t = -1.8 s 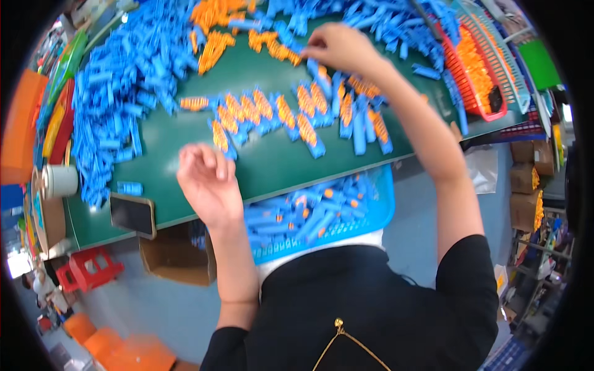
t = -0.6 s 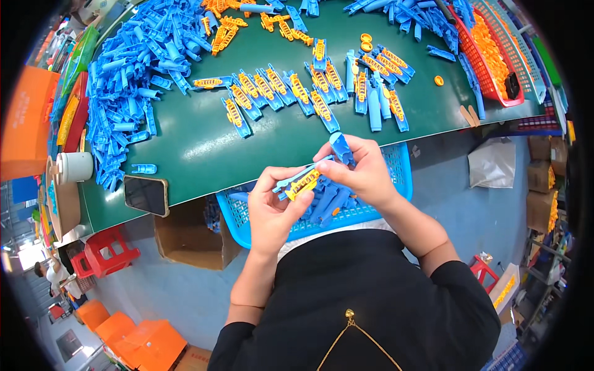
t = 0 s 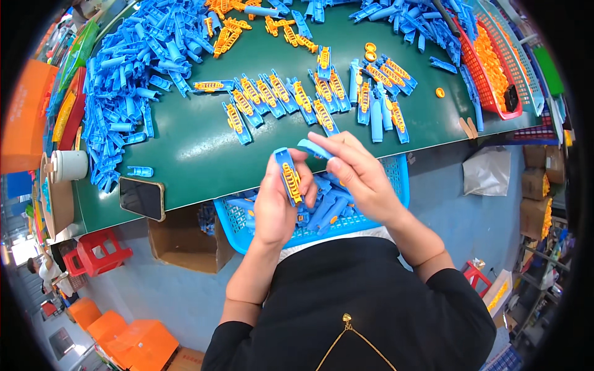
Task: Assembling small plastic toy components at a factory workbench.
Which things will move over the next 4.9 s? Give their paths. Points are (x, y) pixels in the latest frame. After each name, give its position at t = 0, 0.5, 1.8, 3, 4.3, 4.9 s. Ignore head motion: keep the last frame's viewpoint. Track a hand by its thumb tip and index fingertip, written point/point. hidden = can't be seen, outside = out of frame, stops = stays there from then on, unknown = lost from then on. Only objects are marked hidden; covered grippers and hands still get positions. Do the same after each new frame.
blue toy shell with orange insert: (290, 177) (288, 170) (292, 189) (301, 176) hidden hidden
blue plastic cover shell: (316, 150) (293, 161) (292, 183) (305, 169) hidden hidden
blue toy shell with orange insert: (213, 86) (213, 86) (213, 86) (213, 86) (197, 86) (270, 142)
left hand: (279, 162)/(303, 154) (281, 168)/(275, 149) (300, 196)/(277, 181) (292, 172)/(310, 186) (200, 88)/(196, 82) (249, 133)/(265, 111)
right hand: (333, 162)/(313, 138) (305, 178)/(296, 151) (311, 190)/(308, 168) (312, 176)/(313, 166) (350, 29)/(340, 24) (319, 62)/(312, 49)

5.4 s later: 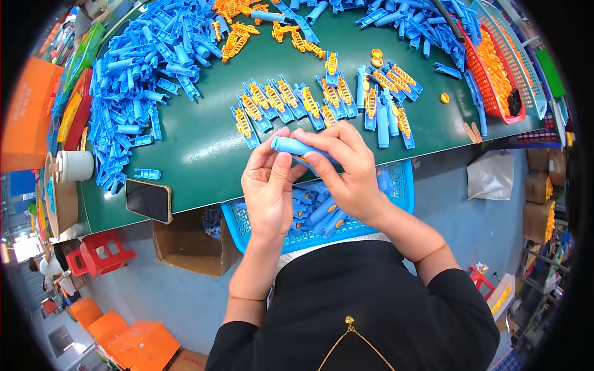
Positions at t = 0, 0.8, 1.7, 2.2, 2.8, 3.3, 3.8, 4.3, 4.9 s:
blue toy shell with orange insert: (297, 158) (299, 170) (309, 159) (312, 164) (313, 169) (321, 165) hidden hidden hidden
blue plastic cover shell: (299, 148) (299, 166) (309, 157) (309, 161) (312, 161) (320, 163) hidden hidden hidden
blue toy shell with orange insert: (245, 126) (245, 126) (245, 126) (245, 126) (245, 126) (245, 126) (242, 131) (251, 165) (290, 153)
left hand: (283, 155)/(280, 131) (283, 172)/(275, 152) (303, 163)/(310, 137) (321, 170)/(309, 153) (298, 160)/(322, 182) (289, 158)/(310, 162) (230, 148)/(241, 133) (249, 155)/(262, 147) (258, 143)/(271, 122)
right hand: (310, 157)/(303, 135) (307, 185)/(311, 159) (322, 167)/(328, 154) (335, 155)/(330, 143) (319, 165)/(321, 160) (331, 175)/(325, 147) (337, 151)/(330, 134) (357, 25)/(346, 14) (318, 158)/(313, 131)

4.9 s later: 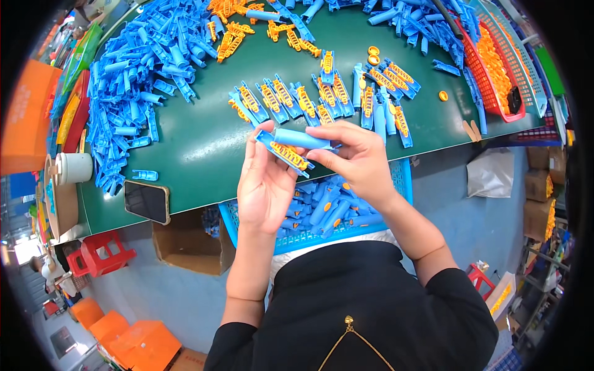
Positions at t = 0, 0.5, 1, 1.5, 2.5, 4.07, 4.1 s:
blue toy shell with orange insert: (285, 153) (287, 155) (287, 165) (287, 164) (294, 172) (298, 181) (298, 181)
blue plastic cover shell: (303, 140) (293, 147) (292, 156) (288, 159) (291, 170) (297, 173) (297, 173)
left hand: (253, 143)/(266, 122) (273, 152)/(268, 126) (270, 153)/(268, 133) (271, 174)/(254, 154) (300, 170)/(298, 159) (290, 173)/(318, 175) (291, 173)/(317, 173)
right hand: (313, 158)/(308, 131) (304, 169)/(298, 142) (295, 188)/(293, 147) (305, 173)/(305, 142) (315, 165)/(313, 156) (313, 183)/(310, 171) (312, 183)/(310, 170)

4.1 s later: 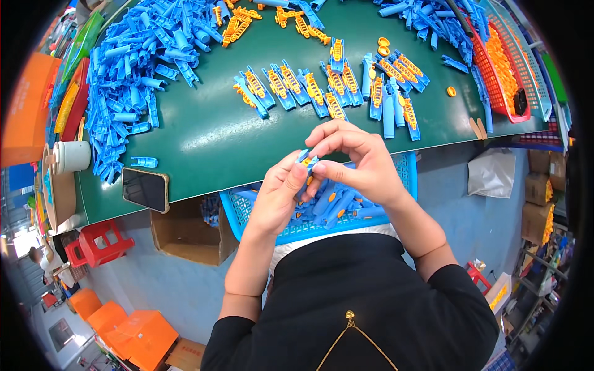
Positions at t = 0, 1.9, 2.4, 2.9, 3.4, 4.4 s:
blue toy shell with orange insert: (305, 170) (310, 204) stops
blue plastic cover shell: (304, 161) (310, 202) stops
blue toy shell with orange insert: (257, 87) (268, 138) (291, 144) (296, 154) (288, 153) (302, 138)
blue plastic cover shell: hidden hidden (299, 134) (297, 143) (293, 145) (306, 134)
left hand: (299, 160)/(325, 162) (262, 122)/(276, 108) (274, 140)/(273, 108) (282, 147)/(277, 114) (280, 147)/(276, 122) (300, 147)/(294, 122)
right hand: (320, 172)/(318, 159) outside (321, 153)/(307, 125) (322, 161)/(305, 135) (313, 171)/(296, 138) (313, 140)/(316, 127)

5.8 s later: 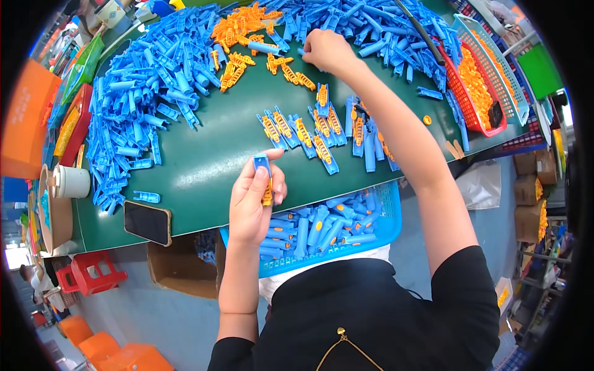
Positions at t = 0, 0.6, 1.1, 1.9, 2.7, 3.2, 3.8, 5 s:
blue toy shell with orange insert: (265, 182) (281, 183) (288, 188) (289, 193) (285, 199) (303, 191) (297, 201) hidden
blue plastic cover shell: hidden (330, 67) (288, 178) (291, 182) (284, 194) (305, 188) (292, 200) hidden
blue toy shell with orange insert: (272, 131) (272, 131) (272, 131) (272, 131) (272, 131) (272, 131) (272, 131) (263, 159)
left hand: (257, 166)/(276, 149) (259, 177)/(265, 158) (275, 183)/(270, 167) (280, 185)/(273, 172) (274, 206)/(254, 188) (294, 196)/(297, 176) (310, 207)/(304, 194) (265, 165)/(261, 153)
right hand: (303, 57)/(313, 50) (336, 73)/(332, 58) (306, 194)/(289, 168) (309, 194)/(291, 172) (298, 203)/(299, 183) (307, 196)/(309, 184) (313, 194)/(310, 191) (371, 55)/(364, 44)

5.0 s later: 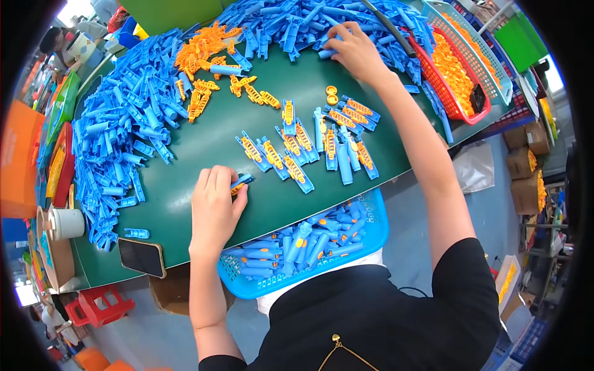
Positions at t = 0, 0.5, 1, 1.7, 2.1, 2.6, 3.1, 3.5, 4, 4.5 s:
blue toy shell with orange insert: (238, 185) (248, 201) (261, 198) (272, 206) (269, 207) (266, 210) (273, 217) (277, 220) (280, 229) hidden
blue plastic cover shell: (331, 53) (281, 166) (270, 193) (267, 201) (268, 207) (265, 211) (269, 219) (271, 222) (276, 231) hidden
blue toy shell with orange insert: (252, 151) (252, 151) (252, 151) (252, 151) (252, 151) (252, 151) (252, 151) (252, 151) (252, 151) (247, 181)
left hand: (241, 190)/(234, 179) (242, 185)/(249, 171) (238, 193)/(246, 173) (254, 196)/(257, 174) (251, 204)/(250, 186) (255, 222)/(238, 206) (280, 218)/(271, 204) (283, 224)/(279, 217) (259, 201)/(270, 200) (245, 181)/(240, 172)
right hand: (337, 55)/(328, 46) (291, 172)/(285, 144) (279, 203)/(271, 179) (278, 207)/(270, 190) (277, 226)/(271, 196) (290, 206)/(287, 186) (289, 210)/(284, 197) (293, 218)/(288, 211) (297, 217)/(296, 214) (355, 69)/(355, 62)

